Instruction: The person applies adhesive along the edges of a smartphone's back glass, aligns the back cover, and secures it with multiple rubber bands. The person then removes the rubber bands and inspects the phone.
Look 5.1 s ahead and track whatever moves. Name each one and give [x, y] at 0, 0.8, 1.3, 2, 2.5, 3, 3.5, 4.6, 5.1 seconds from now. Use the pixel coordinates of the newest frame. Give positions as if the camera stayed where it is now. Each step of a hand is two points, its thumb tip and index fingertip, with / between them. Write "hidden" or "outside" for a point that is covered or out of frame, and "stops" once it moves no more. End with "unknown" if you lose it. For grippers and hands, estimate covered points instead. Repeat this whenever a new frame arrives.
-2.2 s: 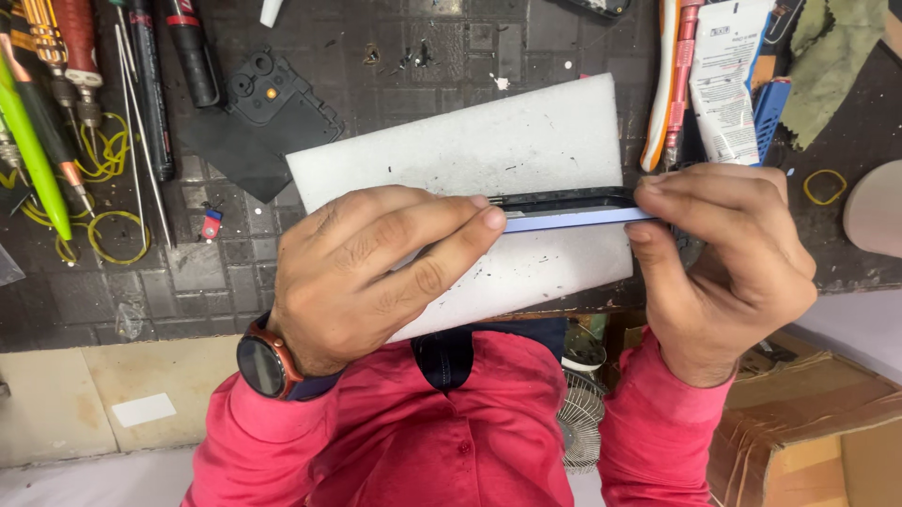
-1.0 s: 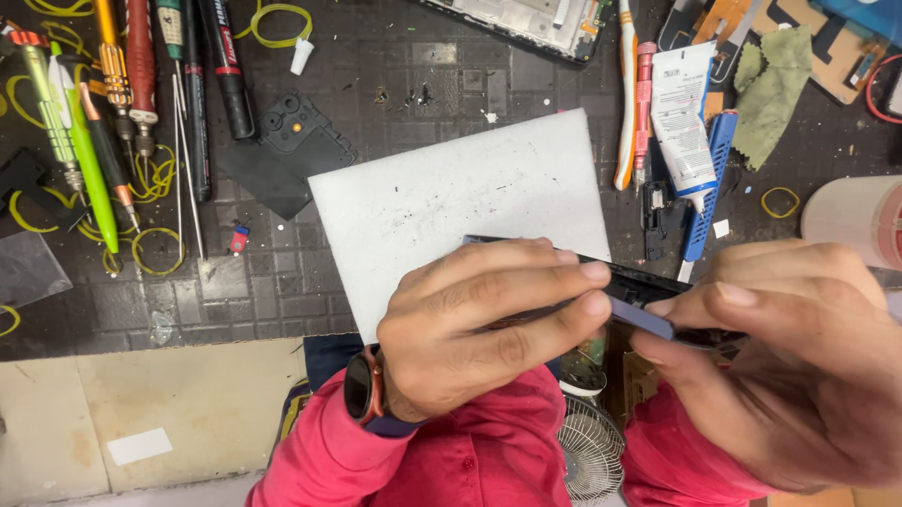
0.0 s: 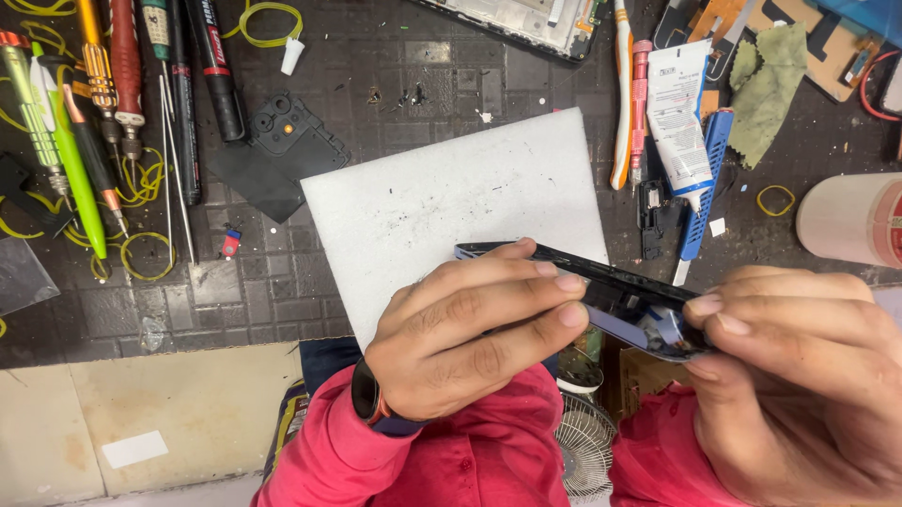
lavender smartphone back cover with black frame: [592, 294] [586, 293] [579, 283] [501, 271] [524, 310] [520, 307] [519, 323] [514, 332] [513, 331]
yellow rubber band: [774, 200] [774, 200] [774, 200] [774, 200] [774, 200] [774, 200] [774, 200] [774, 200] [752, 203]
left hand: [563, 341]/[578, 309] [547, 305]/[558, 291] [468, 344]/[390, 192] [431, 221]/[529, 201] [480, 252]/[556, 254] [476, 243]/[554, 261] [490, 266]/[571, 279] [472, 257]/[560, 228] [466, 254]/[567, 246]
right hand: [682, 338]/[744, 327] [695, 335]/[728, 318] [688, 413]/[760, 381] [525, 469]/[545, 397] [567, 199]/[557, 193] [563, 197]/[554, 207] [569, 206]/[566, 217] [757, 221]/[783, 188] [752, 220]/[754, 219]

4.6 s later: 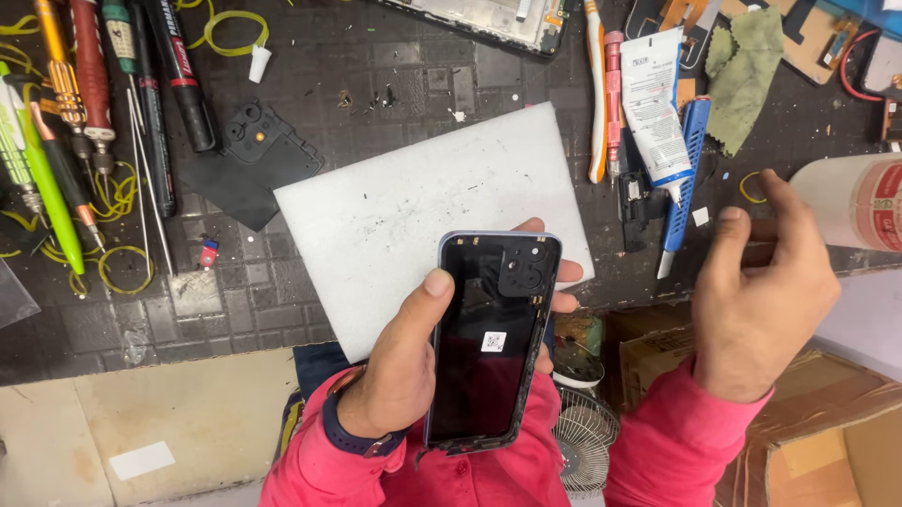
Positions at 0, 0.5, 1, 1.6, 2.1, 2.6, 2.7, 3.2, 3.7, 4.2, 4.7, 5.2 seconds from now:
lavender smartphone back cover with black frame: [490, 338] [488, 337] [502, 354] [511, 377] [475, 375] [473, 367] [469, 370] [488, 379] [484, 397] [554, 427] [532, 342] [514, 380]
yellow rubber band: [754, 187] [734, 191] [593, 278] [543, 286] [633, 258] [524, 327] [533, 322] [524, 348] [509, 382] [583, 291] [517, 351] [491, 329]
left hand: [441, 264]/[535, 229] [434, 262]/[542, 247] [454, 284]/[504, 218] [462, 322]/[547, 301] [444, 315]/[516, 318] [415, 302]/[540, 307] [404, 301]/[538, 302] [427, 375]/[490, 292] [426, 428]/[542, 315] [558, 491]/[583, 344] [525, 413]/[550, 290] [502, 368]/[499, 338]
right hand: [737, 210]/[762, 176] [736, 209]/[738, 208] [619, 278]/[603, 278] [568, 281]/[564, 290] [843, 231]/[831, 256] [617, 321]/[602, 302] [662, 297]/[645, 296] [616, 284]/[552, 215] [609, 311]/[594, 318] [635, 300]/[572, 233] [523, 410]/[516, 355] [520, 331]/[496, 284]

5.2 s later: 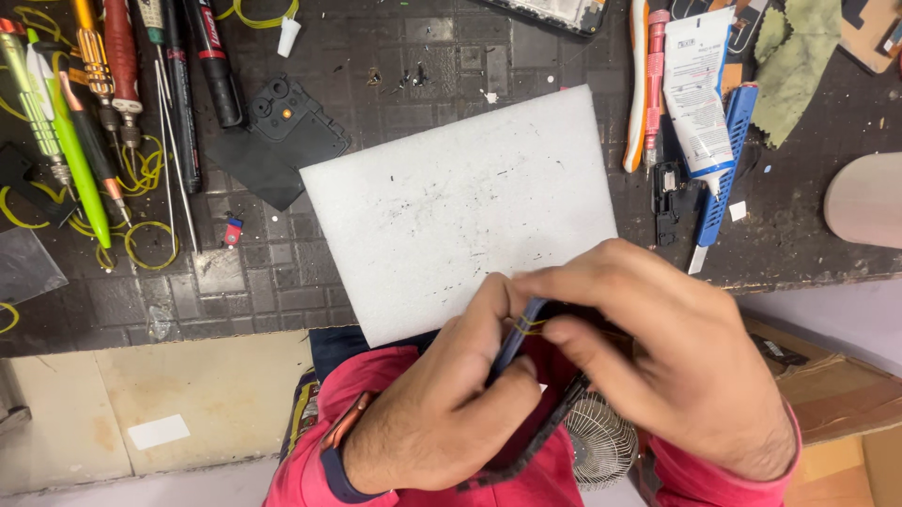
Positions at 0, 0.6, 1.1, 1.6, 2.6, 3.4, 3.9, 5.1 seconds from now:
lavender smartphone back cover with black frame: [543, 377] [505, 253] [497, 254] [498, 257] [510, 251] [517, 304] [507, 274] [443, 354]
yellow rubber band: [527, 325] [583, 239] hidden hidden hidden hidden [529, 360] [443, 437]
white foam pad: [467, 214] [456, 198] [458, 181] stops
left hand: [529, 363]/[527, 333] [478, 242]/[483, 204] [416, 259]/[427, 222] [422, 249]/[430, 214] [429, 253]/[395, 189] [453, 332]/[449, 305] [420, 266]/[442, 191] [371, 279]/[498, 249]
right hand: [553, 328]/[532, 279] [619, 229]/[579, 185] [519, 220]/[516, 191] [510, 215]/[514, 201] [531, 208]/[533, 191] [579, 272]/[605, 274] [582, 279]/[609, 245] outside

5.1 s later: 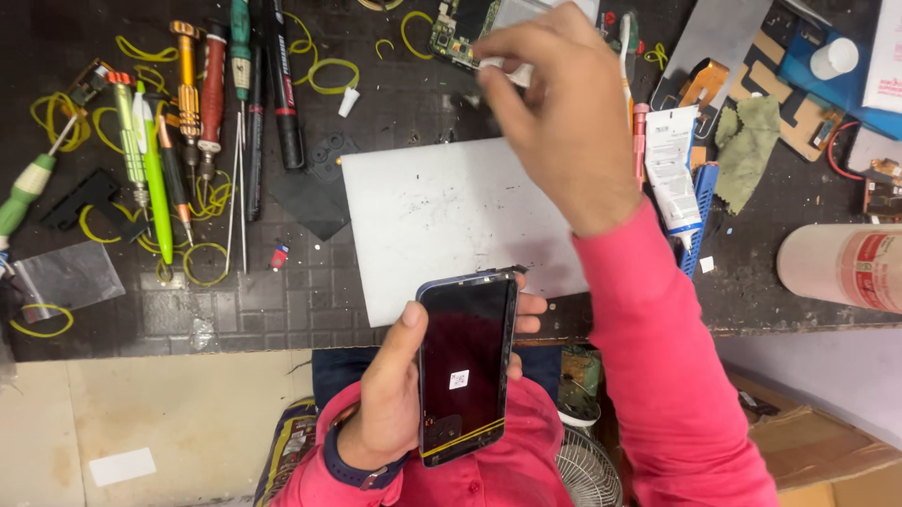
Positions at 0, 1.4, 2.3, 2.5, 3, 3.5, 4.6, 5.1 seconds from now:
lavender smartphone back cover with black frame: [465, 366] [453, 353] [506, 372] [494, 374] [498, 389] [500, 374] [554, 300] [548, 293]
yellow rubber band: [464, 439] [456, 433] [491, 452] [467, 449] [460, 459] [492, 458] hidden hidden
yellow rubber band: hidden hidden [567, 261] [649, 271] [558, 334] [535, 326] [563, 306] [568, 285]
left hand: [412, 294]/[512, 280] [373, 280]/[506, 259] [444, 290]/[569, 309] [452, 297]/[562, 323] [499, 313]/[564, 339] [461, 325]/[558, 315] [535, 308]/[545, 266] [541, 277]/[543, 246]
right hand: [495, 75]/[491, 62] [525, 16]/[508, 34] [621, 257]/[598, 262] [776, 227]/[735, 212] [585, 372]/[515, 334] [621, 325]/[616, 317] [593, 311]/[605, 265] [597, 261]/[608, 220]

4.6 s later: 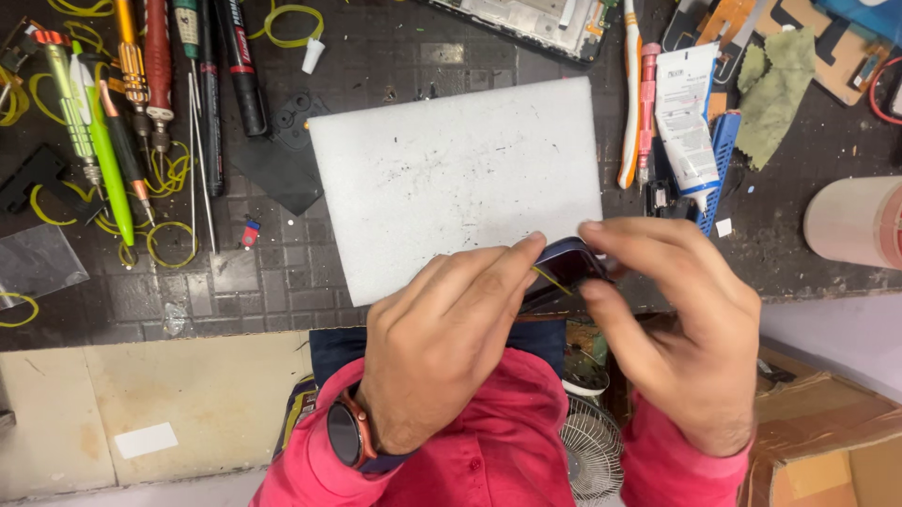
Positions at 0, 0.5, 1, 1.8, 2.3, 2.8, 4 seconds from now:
lavender smartphone back cover with black frame: [543, 275] [537, 266] [536, 261] [543, 266] [551, 259] [534, 268] [518, 267]
yellow rubber band: hidden hidden [512, 333] [530, 325] [541, 323] [522, 333] [495, 359]
yellow rubber band: [552, 280] [560, 256] [546, 233] [548, 247] [550, 244] [534, 243] [536, 204]
left hand: [521, 283]/[530, 237] [528, 248]/[529, 212] [517, 234]/[501, 200] [522, 255]/[498, 231] [528, 262]/[496, 246] [502, 246]/[476, 228] [491, 233]/[490, 177]
right hand: [588, 284]/[600, 233] [592, 227]/[606, 179] [586, 245]/[620, 211] [607, 232]/[615, 215] [606, 220]/[610, 202] [598, 229]/[601, 210] [597, 205]/[597, 183]

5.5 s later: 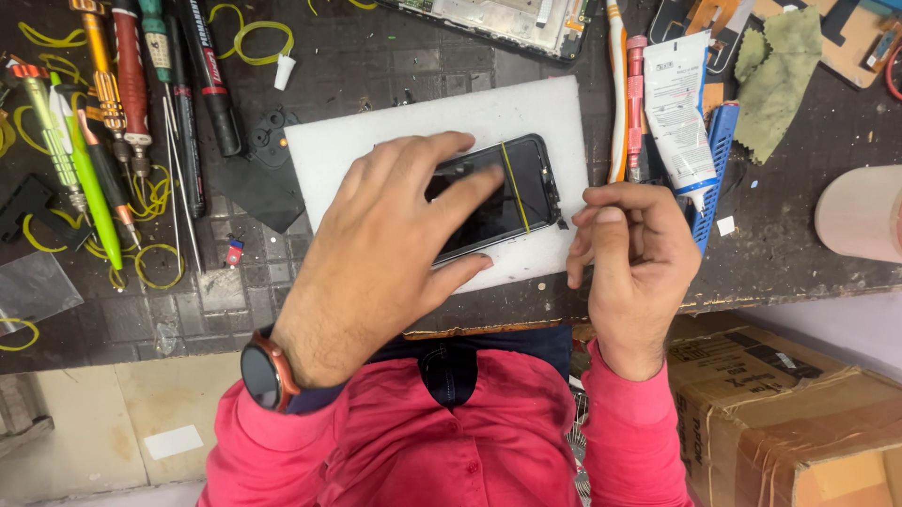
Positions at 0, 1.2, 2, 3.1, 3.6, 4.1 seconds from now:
lavender smartphone back cover with black frame: [465, 204] [447, 199] [480, 228] [498, 258] [501, 276] [497, 286]
yellow rubber band: hidden [360, 204] [427, 210] [506, 208] [511, 223] [508, 235]
yellow rubber band: [514, 186] [512, 187] [554, 289] [490, 344] [490, 356] [477, 368]
left hand: [481, 263]/[483, 175] [463, 272]/[474, 238] [393, 305]/[306, 221] [487, 265]/[490, 221] [492, 275]/[503, 228] [486, 281]/[501, 237]
right hand: [608, 208]/[596, 197] [541, 242]/[540, 220] [611, 267]/[618, 253] [549, 293]/[529, 240] [566, 275]/[549, 220] [554, 316]/[562, 217]

